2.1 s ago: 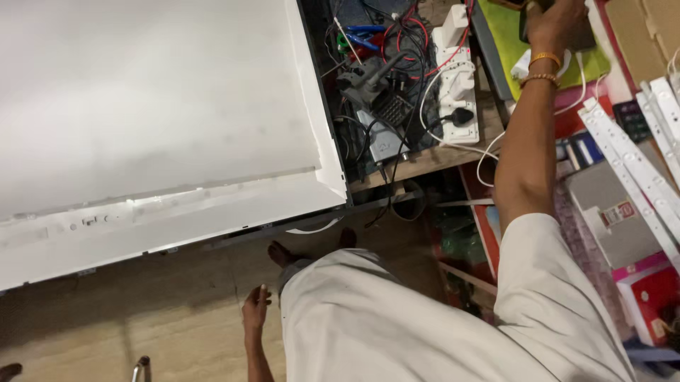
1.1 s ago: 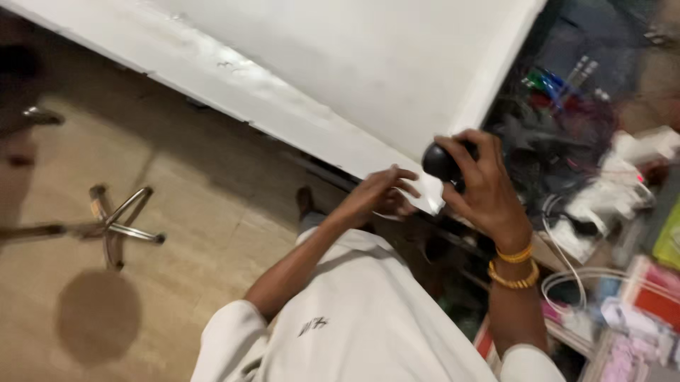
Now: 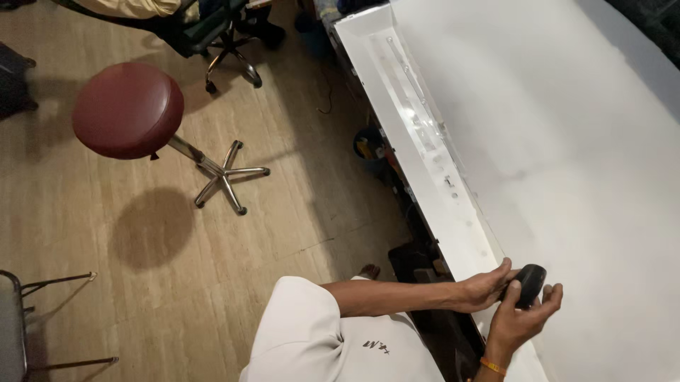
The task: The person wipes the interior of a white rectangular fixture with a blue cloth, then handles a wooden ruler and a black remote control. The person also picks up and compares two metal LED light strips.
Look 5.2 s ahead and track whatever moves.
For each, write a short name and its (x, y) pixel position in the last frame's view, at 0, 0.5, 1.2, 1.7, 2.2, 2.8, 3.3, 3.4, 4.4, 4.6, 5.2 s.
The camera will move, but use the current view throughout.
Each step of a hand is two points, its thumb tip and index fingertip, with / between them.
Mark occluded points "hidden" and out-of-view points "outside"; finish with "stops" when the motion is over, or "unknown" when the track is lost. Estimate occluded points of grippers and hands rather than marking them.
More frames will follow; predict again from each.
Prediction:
black wireless computer mouse: (527, 285) (523, 274) (527, 277) (513, 270) (506, 265) (496, 255) (517, 276) (520, 275) (535, 281) stops
left hand: (508, 257)/(532, 276) (508, 221)/(547, 246) (513, 230)/(548, 258) (509, 225)/(544, 250) (497, 217)/(534, 244) (499, 207)/(539, 235) (506, 219)/(527, 243) (514, 225)/(529, 253) (518, 273)/(522, 253) (515, 308)/(541, 266) (525, 308)/(553, 281)
right hand: (514, 283)/(557, 288) (505, 270)/(552, 271) (506, 272)/(552, 278) (499, 268)/(542, 271) (491, 257)/(536, 255) (486, 254)/(528, 251) (536, 288)/(524, 259) (538, 289)/(524, 258) (554, 297)/(541, 264) (551, 297)/(535, 263) (555, 295)/(558, 264)

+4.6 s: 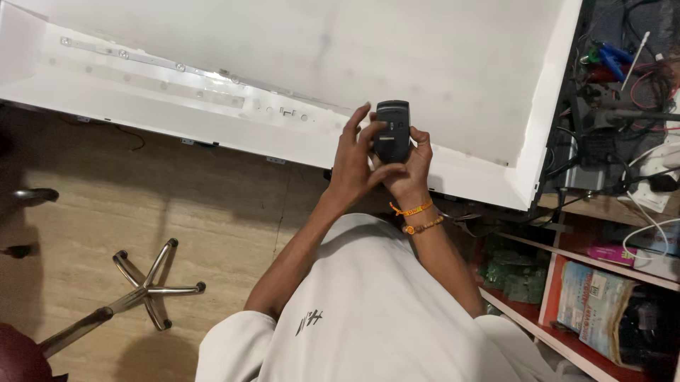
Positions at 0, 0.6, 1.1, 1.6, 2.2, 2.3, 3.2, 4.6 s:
left hand: (404, 168)/(381, 122) (409, 158)/(398, 122) (385, 159)/(366, 135) (366, 157)/(357, 145) (378, 134)/(387, 105) (378, 136)/(387, 106) (378, 142)/(383, 112) (339, 122)/(362, 108)
right hand: (415, 127)/(380, 116) (413, 126)/(392, 97) (418, 120)/(390, 99) (417, 119)/(390, 101) (396, 137)/(392, 105) (395, 138)/(392, 104) (399, 137)/(391, 106) (372, 148)/(392, 109)

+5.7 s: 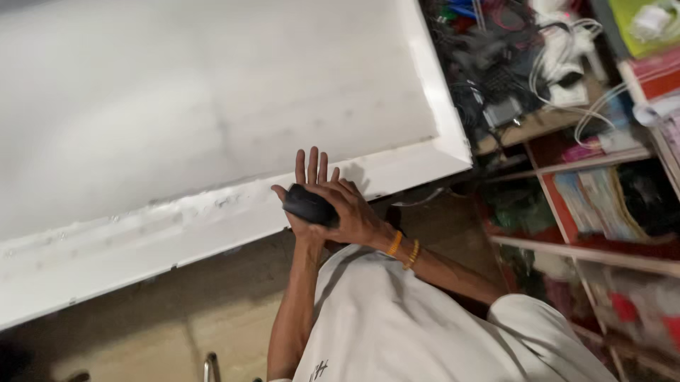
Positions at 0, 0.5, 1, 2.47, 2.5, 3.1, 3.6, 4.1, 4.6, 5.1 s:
black wireless computer mouse: (310, 206) (471, 71) hidden hidden hidden hidden hidden hidden hidden hidden
left hand: (272, 185)/(304, 151) (378, 129)/(404, 116) (429, 132)/(438, 135) (279, 273)/(282, 230) (265, 277)/(270, 232) (253, 305)/(273, 247) (192, 275)/(202, 220) (206, 207)/(213, 196) (187, 212)/(192, 207) (187, 213)/(197, 209)
right hand: (314, 227)/(311, 183) (461, 97)/(493, 50) unknown

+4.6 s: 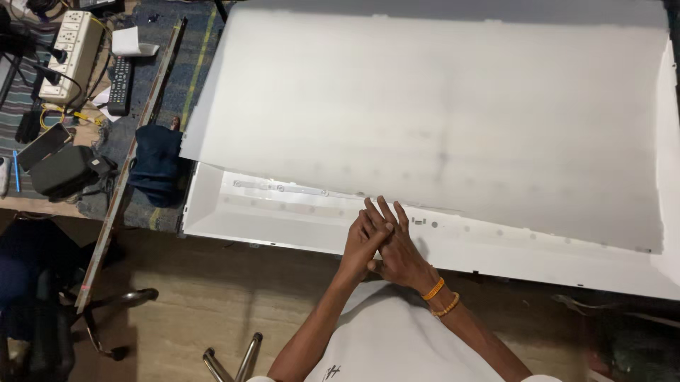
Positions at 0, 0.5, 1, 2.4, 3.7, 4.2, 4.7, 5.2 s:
right hand: (364, 265)/(361, 212) (349, 260)/(356, 209) (373, 253)/(369, 199) (359, 249)/(355, 198) (363, 242)/(362, 196) (400, 234)/(384, 185) (378, 238)/(372, 186) (360, 241)/(353, 198)

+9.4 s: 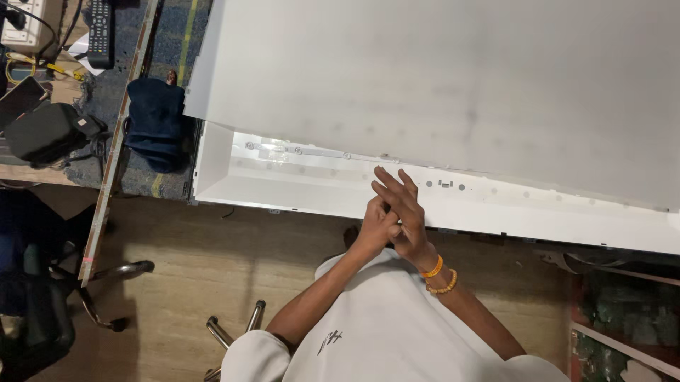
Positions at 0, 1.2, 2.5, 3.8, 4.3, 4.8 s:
right hand: (394, 230)/(373, 184) (399, 229)/(378, 181) (412, 226)/(380, 176) (412, 232)/(387, 173) (412, 224)/(396, 170) (402, 235)/(387, 178)

